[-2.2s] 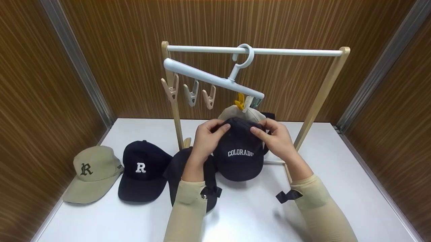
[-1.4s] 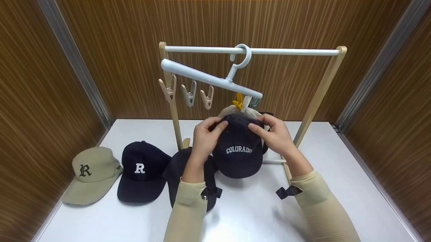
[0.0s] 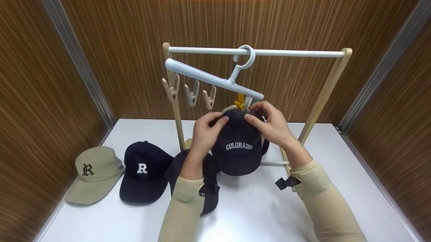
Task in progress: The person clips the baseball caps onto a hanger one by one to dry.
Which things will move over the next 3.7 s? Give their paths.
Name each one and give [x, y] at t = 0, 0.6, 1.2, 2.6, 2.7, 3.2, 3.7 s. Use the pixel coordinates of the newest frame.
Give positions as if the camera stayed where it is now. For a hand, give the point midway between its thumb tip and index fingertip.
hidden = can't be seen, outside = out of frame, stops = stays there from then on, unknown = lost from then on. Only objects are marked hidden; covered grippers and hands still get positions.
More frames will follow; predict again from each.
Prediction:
right hand: [251, 111] [242, 104] [237, 103] [238, 99] stops

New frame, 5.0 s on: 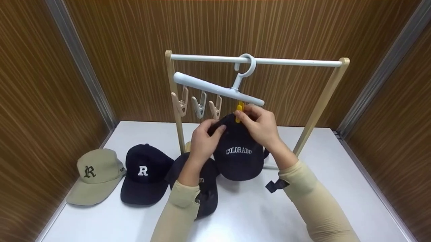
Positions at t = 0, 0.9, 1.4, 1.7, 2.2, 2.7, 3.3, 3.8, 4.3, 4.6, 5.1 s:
left hand: [227, 123] [220, 130] [217, 132] [214, 135] [207, 143] [201, 147] [195, 152] [192, 154] [190, 157] stops
right hand: [241, 111] [247, 120] [254, 126] [257, 130] [258, 138] [255, 147] [254, 153] [251, 160] [245, 168] [241, 171] [228, 174]

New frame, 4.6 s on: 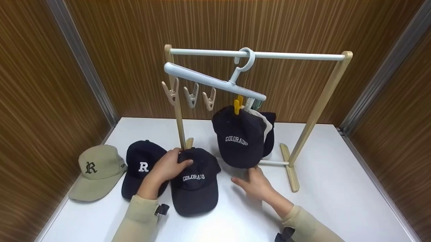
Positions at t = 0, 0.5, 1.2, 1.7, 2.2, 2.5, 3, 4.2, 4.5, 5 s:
dark COLORADO baseball cap: [195, 182] [195, 182] [195, 183] [195, 184] [194, 187] [194, 187] [196, 188] [201, 181] [202, 179] [203, 174]
left hand: [191, 154] [191, 155] [191, 154] [190, 155] [190, 156] [191, 157] [192, 156] [196, 152] [197, 149] [200, 143]
right hand: [241, 167] [229, 170] [216, 165] [212, 159] [210, 157] [209, 158] [211, 161] [215, 156] [216, 153] [218, 149]

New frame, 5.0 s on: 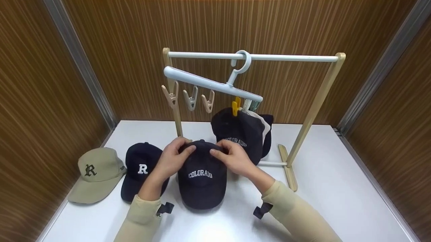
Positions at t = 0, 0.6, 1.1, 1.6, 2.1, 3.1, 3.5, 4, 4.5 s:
dark COLORADO baseball cap: [202, 175] [204, 166] [206, 159] [207, 155] [207, 152] [206, 147] stops
left hand: [199, 144] [201, 137] [201, 130] [203, 125] [201, 120] stops
right hand: [216, 150] [218, 142] [219, 135] [220, 129] [219, 124] [212, 111] [209, 105] [209, 100] [211, 101]

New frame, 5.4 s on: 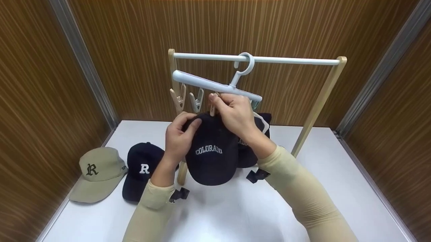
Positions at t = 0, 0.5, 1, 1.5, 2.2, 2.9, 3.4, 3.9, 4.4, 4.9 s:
dark COLORADO baseball cap: [211, 150] [213, 148] [214, 149] [216, 149] [216, 148] [218, 145] stops
left hand: [204, 119] [207, 116] [208, 114] [209, 112] [208, 113] [206, 115] [202, 119] [200, 125] [201, 130] [201, 136]
right hand: [218, 102] [220, 102] [221, 103] [220, 105] [217, 107] [222, 113] [228, 117] [235, 123] [238, 132] [239, 142]

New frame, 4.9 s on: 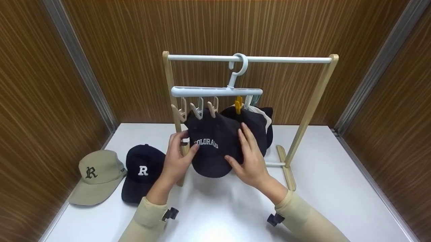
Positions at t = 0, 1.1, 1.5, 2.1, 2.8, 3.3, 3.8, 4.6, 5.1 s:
dark COLORADO baseball cap: [213, 143] [212, 131] stops
left hand: [198, 136] [199, 143] [192, 146] [179, 150] [168, 152] [156, 151] [148, 148] [143, 150] [140, 150]
right hand: [236, 141] [232, 157] [228, 162] [221, 169] [210, 173] [198, 173] [184, 169] [168, 165] [163, 163]

